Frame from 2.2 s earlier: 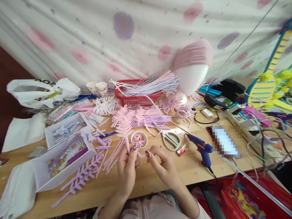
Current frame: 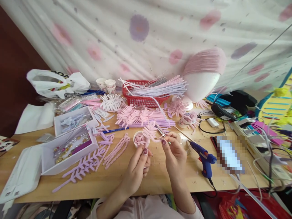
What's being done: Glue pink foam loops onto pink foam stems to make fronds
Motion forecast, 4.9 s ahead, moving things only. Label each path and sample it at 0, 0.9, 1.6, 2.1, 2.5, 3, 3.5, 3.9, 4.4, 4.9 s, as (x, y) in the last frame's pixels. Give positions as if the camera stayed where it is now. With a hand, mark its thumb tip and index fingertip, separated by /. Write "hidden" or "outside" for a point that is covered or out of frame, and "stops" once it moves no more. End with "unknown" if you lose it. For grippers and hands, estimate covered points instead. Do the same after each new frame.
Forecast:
short pink foam piece: (154, 139) (152, 142) (150, 143) (150, 143) (148, 144) (147, 144) (147, 144) (145, 144) (146, 143) hidden
left hand: (148, 147)/(150, 158) (148, 149)/(150, 160) (148, 151)/(149, 161) (148, 152)/(149, 162) (147, 153)/(148, 162) (144, 153)/(147, 163) (144, 154)/(146, 164) (144, 151)/(145, 162) (144, 151)/(145, 162) (146, 151)/(149, 159)
right hand: (163, 139)/(160, 140) (160, 140)/(158, 142) (160, 141)/(157, 143) (157, 143)/(155, 147) (154, 145)/(151, 146) (153, 145)/(150, 147) (152, 145)/(150, 146) (154, 144)/(151, 142) (154, 145)/(151, 144) (188, 175)/(199, 193)

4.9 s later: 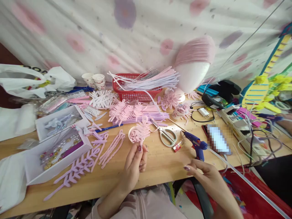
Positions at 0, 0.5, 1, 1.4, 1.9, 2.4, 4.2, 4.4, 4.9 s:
pink foam frond: (143, 130) (140, 131) (138, 127) (140, 128) (144, 127) (143, 127) (123, 126) (120, 126) (116, 129)
blue hot glue gun: (197, 144) (196, 143) (214, 159) (170, 160) (170, 158) (170, 158) (193, 139) stops
left hand: (142, 146)/(146, 153) (141, 147)/(142, 155) (140, 147)/(142, 156) (138, 148)/(141, 158) (141, 149)/(143, 159) (141, 148)/(143, 158) (126, 146)/(128, 157) (123, 145)/(125, 157) (119, 148)/(119, 161)
right hand: (184, 164)/(194, 178) (188, 139)/(190, 143) (208, 158)/(189, 158) (171, 171)/(160, 163) (172, 167)/(164, 164) (170, 166)/(165, 164) (187, 137)/(191, 144) (190, 146)/(197, 152) (151, 143)/(148, 145)

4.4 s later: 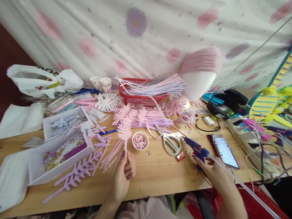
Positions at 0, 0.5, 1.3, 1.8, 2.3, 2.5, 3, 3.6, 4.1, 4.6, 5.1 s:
pink foam frond: (125, 131) (120, 134) (114, 130) (124, 132) (119, 130) (123, 125) (119, 118) (124, 129) (137, 153) (136, 155) (134, 153)
short pink foam piece: hidden hidden (137, 151) (145, 162) (146, 158) (148, 153) (148, 144) (150, 159) (152, 177) (145, 175) (143, 180)
left hand: (128, 152)/(128, 164) (123, 154)/(122, 168) (124, 150)/(127, 161) (144, 158)/(131, 166) (144, 153)/(130, 160) (145, 148)/(132, 155) (143, 138)/(131, 143) (144, 151)/(133, 159) (135, 174)/(140, 193) (135, 177)/(138, 189) (137, 173)/(137, 186)
right hand: (194, 157)/(202, 163) (155, 150)/(152, 153) (142, 151)/(138, 154) (149, 161)/(147, 164) (151, 159)/(152, 164) (152, 155)/(153, 158) (155, 145)/(154, 148) (156, 158)/(157, 160) (158, 175)/(160, 176) (152, 173)/(152, 175) (149, 176)/(149, 178)

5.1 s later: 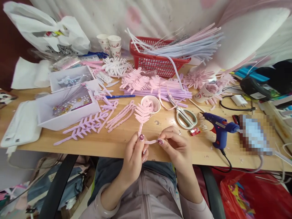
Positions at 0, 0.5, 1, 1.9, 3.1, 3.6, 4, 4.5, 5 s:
pink foam frond: (143, 114) (138, 110) (146, 116) (146, 116) (168, 127) (166, 126) (167, 126) (167, 128) (151, 117)
short pink foam piece: (151, 142) (153, 138) (145, 126) (144, 126) (163, 137) (161, 136) (162, 136) (162, 138) (148, 128)
left hand: (144, 133)/(144, 148) (139, 129)/(140, 146) (144, 133)/(144, 150) (144, 133)/(145, 152) (157, 145)/(153, 164) (156, 144)/(153, 163) (156, 145)/(153, 163) (156, 145)/(153, 163) (146, 137)/(147, 155)
right hand: (158, 139)/(157, 141) (161, 136)/(161, 138) (155, 126)/(155, 126) (153, 125)/(152, 127) (186, 143)/(154, 121) (184, 142)/(157, 119) (180, 138)/(157, 115) (182, 137)/(156, 118) (163, 129)/(163, 125)

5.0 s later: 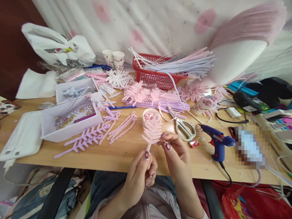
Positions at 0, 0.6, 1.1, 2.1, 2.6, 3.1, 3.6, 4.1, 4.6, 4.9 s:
pink foam frond: (152, 131) (154, 131) (154, 133) (153, 132) (156, 129) (162, 119) (151, 114) (146, 124) (150, 116) (153, 116)
short pink foam piece: (150, 142) (151, 142) (152, 144) (151, 143) (153, 141) (159, 128) (153, 122) (152, 125) (150, 127) (152, 127)
left hand: (149, 151)/(149, 170) (150, 151)/(149, 169) (150, 153)/(149, 171) (149, 152)/(150, 171) (151, 150)/(151, 168) (157, 137)/(152, 155) (156, 126)/(154, 141) (155, 128)/(160, 146) (154, 134)/(151, 150) (155, 135)/(153, 152)
right hand: (165, 144)/(164, 140) (161, 142)/(160, 144) (161, 143)/(161, 145) (163, 139)/(163, 140) (171, 138)/(167, 139) (172, 128)/(169, 130) (163, 121)/(162, 125) (159, 127)/(157, 130) (159, 126)/(158, 129) (160, 125)/(160, 128)

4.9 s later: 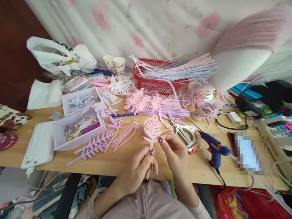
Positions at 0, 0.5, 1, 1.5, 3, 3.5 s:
left hand: (154, 149)/(153, 164) (152, 148)/(152, 164) (152, 149)/(152, 165) (149, 146)/(147, 161) (151, 144)/(149, 161) (156, 149)/(153, 164)
right hand: (159, 138)/(159, 141) (159, 138)/(158, 140) (159, 138)/(159, 141) (178, 139)/(164, 132) (179, 138)/(162, 134) (163, 141)/(162, 140)

